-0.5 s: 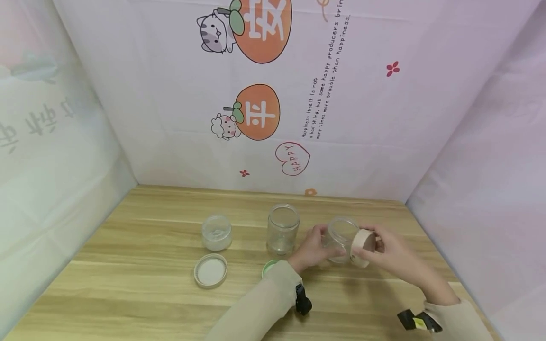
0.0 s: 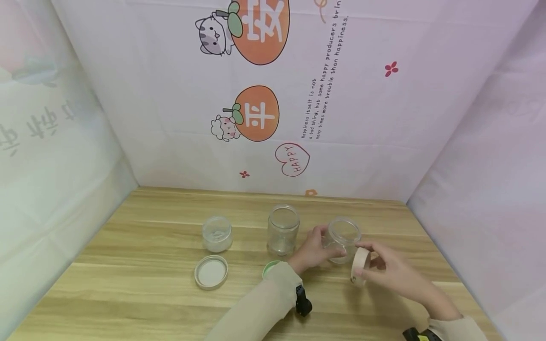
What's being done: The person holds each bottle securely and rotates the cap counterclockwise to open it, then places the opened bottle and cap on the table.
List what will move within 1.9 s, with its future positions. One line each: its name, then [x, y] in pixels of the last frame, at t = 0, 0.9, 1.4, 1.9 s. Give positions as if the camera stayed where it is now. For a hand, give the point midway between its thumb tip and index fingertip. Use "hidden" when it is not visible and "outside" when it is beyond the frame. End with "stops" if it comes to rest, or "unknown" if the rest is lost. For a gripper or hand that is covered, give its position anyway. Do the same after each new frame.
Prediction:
beige jar lid: [361, 266] [352, 281] [350, 285] [350, 286]
right hand: [361, 257] [357, 278] [356, 286] [352, 286]

